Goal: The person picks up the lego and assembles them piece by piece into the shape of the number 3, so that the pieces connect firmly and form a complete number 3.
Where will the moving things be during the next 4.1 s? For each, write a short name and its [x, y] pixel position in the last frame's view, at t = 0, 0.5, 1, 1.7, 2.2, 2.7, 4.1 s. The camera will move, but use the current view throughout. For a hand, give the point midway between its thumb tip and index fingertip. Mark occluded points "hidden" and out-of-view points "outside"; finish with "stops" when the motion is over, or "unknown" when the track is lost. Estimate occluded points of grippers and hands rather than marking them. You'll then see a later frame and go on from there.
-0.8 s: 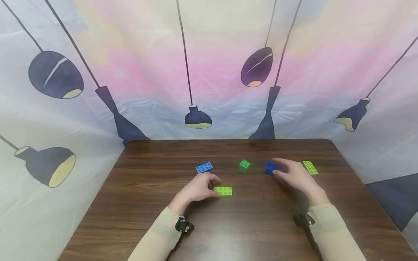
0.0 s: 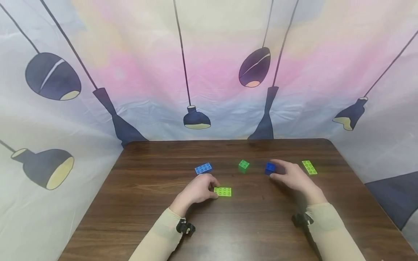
dark blue square lego brick: [270, 168] [270, 168] [270, 169] [271, 169] [271, 169] [271, 170] [252, 180]
right hand: [266, 168] [266, 169] [267, 171] [268, 172] [269, 173] [269, 173] [249, 181]

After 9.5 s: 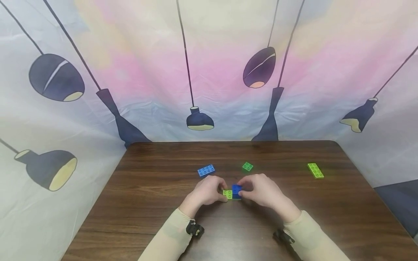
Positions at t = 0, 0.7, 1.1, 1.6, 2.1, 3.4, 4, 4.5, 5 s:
left hand: [222, 197] [222, 197] [222, 196] [222, 196] [222, 196] [222, 196] [217, 185] [204, 170] [199, 173]

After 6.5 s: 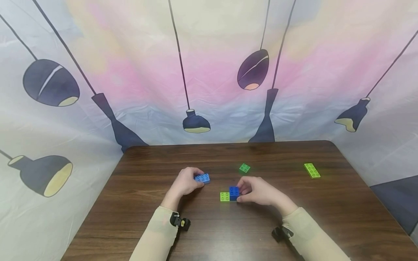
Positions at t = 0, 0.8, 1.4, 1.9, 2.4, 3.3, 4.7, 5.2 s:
light blue long lego brick: [202, 179] [209, 180] [215, 182] [219, 184] [221, 184] [229, 188] stops
left hand: [199, 180] [205, 181] [213, 183] [218, 185] [220, 184] [227, 189] stops

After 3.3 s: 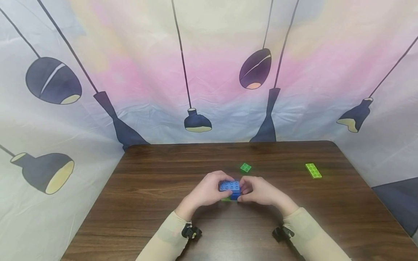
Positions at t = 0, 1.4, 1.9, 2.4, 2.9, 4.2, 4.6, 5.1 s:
left hand: [228, 189] [229, 190] [229, 191] [229, 191] [230, 191] [229, 190] [221, 189] [219, 191]

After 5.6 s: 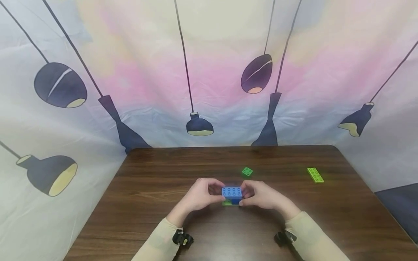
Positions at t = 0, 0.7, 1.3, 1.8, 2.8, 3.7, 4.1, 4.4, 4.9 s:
right hand: [235, 199] [235, 200] [234, 199] [235, 198] [245, 174] [242, 174] [243, 174] stops

